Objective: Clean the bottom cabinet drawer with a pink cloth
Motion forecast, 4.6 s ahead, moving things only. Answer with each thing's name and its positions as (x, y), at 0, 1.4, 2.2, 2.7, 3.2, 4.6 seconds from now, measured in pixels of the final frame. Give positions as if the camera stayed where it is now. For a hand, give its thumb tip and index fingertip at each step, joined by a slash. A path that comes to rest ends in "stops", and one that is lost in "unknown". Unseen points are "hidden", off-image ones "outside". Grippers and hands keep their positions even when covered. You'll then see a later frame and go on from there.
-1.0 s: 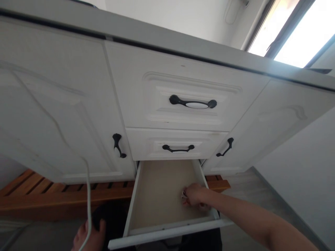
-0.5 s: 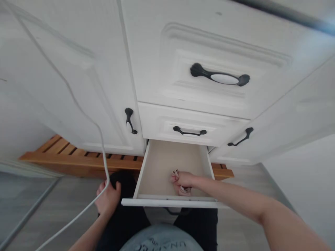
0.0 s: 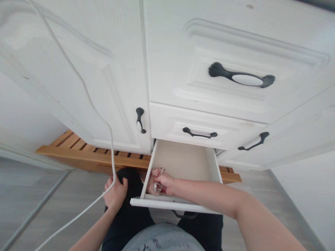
pink cloth: hidden (185, 205) (213, 229) (199, 179) hidden (182, 153)
white drawer with black handle: (182, 185) (182, 185) (185, 186) (186, 162) hidden (186, 153)

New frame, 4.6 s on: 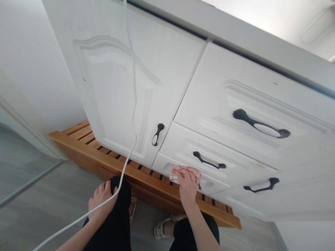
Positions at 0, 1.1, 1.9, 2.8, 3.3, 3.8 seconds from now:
pink cloth: (184, 176) (158, 167) (188, 190) (205, 189) (181, 189) (164, 165)
right hand: (181, 176)/(174, 171) (154, 168)/(151, 163) (190, 192)/(183, 188) (206, 197)/(204, 187) (182, 197)/(180, 187) (171, 174)/(169, 160)

